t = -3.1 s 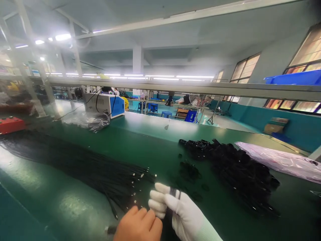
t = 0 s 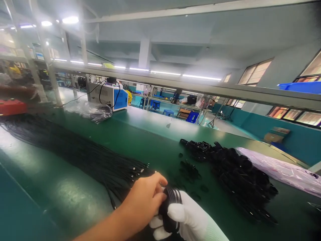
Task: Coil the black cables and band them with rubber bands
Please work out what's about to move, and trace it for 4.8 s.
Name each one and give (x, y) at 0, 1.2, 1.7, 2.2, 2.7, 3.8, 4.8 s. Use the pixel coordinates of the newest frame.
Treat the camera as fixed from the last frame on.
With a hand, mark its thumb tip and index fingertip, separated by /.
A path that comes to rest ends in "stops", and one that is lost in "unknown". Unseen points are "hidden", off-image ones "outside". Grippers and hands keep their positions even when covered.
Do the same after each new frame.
black cable: (171, 208) (200, 196) (196, 202) (191, 198) (192, 203) (194, 212) (183, 202)
black rubber band: hidden hidden (165, 184) (177, 194) (172, 203) (178, 205) hidden
left hand: (161, 196)/(168, 188) (154, 188)/(157, 189) (160, 191)/(159, 193) (175, 193)/(168, 197) (158, 218)/(165, 215) unknown
right hand: (171, 212)/(156, 202) (199, 187)/(187, 181) (192, 190)/(181, 185) (188, 197)/(179, 189) (190, 203)/(178, 194) (182, 221)/(178, 200) (182, 181)/(169, 192)

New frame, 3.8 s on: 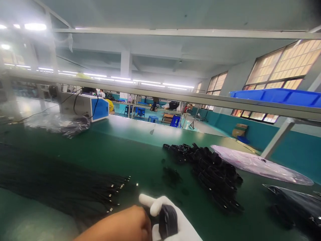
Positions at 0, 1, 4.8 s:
black cable: (168, 222) (159, 213) hidden
right hand: (155, 237)/(154, 213) (160, 189)/(146, 205) (149, 184)/(135, 191)

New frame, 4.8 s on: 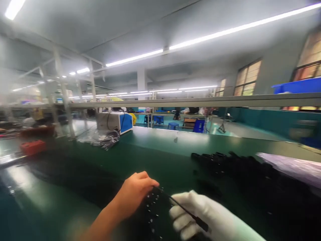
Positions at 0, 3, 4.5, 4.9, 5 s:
black cable: (181, 206) (216, 234) outside outside outside
left hand: (148, 183)/(157, 184) (184, 224)/(187, 236) outside unknown
right hand: (190, 197)/(175, 204) outside/(203, 235) outside unknown

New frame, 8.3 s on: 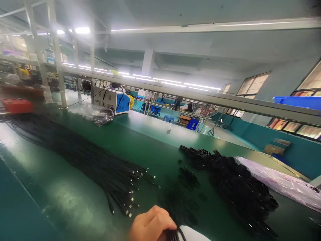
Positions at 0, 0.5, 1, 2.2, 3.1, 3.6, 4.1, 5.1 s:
black cable: hidden (169, 225) (168, 218) (165, 219) (198, 206) (186, 206) (187, 213) (169, 217)
black rubber band: hidden hidden hidden hidden hidden (173, 202) (175, 220) (177, 221)

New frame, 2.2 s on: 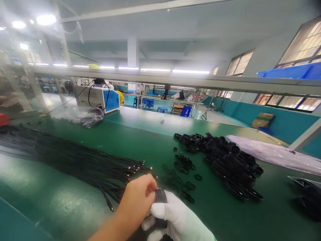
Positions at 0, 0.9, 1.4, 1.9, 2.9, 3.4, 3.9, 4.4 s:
black cable: (160, 206) (191, 187) (180, 189) (181, 196) (165, 203) (190, 202) (178, 197) (168, 197)
black rubber band: hidden hidden (168, 188) (169, 205) (171, 206) (172, 206) hidden hidden
left hand: (151, 193)/(155, 194) (151, 189)/(155, 188) (169, 189)/(161, 193) (162, 210)/(159, 208) (160, 224)/(163, 202) (165, 200)/(164, 206) (170, 191)/(181, 182) (159, 183)/(169, 184)
right hand: (151, 208)/(145, 203) (189, 176)/(179, 175) (167, 189)/(169, 181) (171, 211)/(169, 200) (158, 213)/(158, 182) (183, 202)/(172, 193) (182, 203)/(164, 187) (172, 185)/(157, 194)

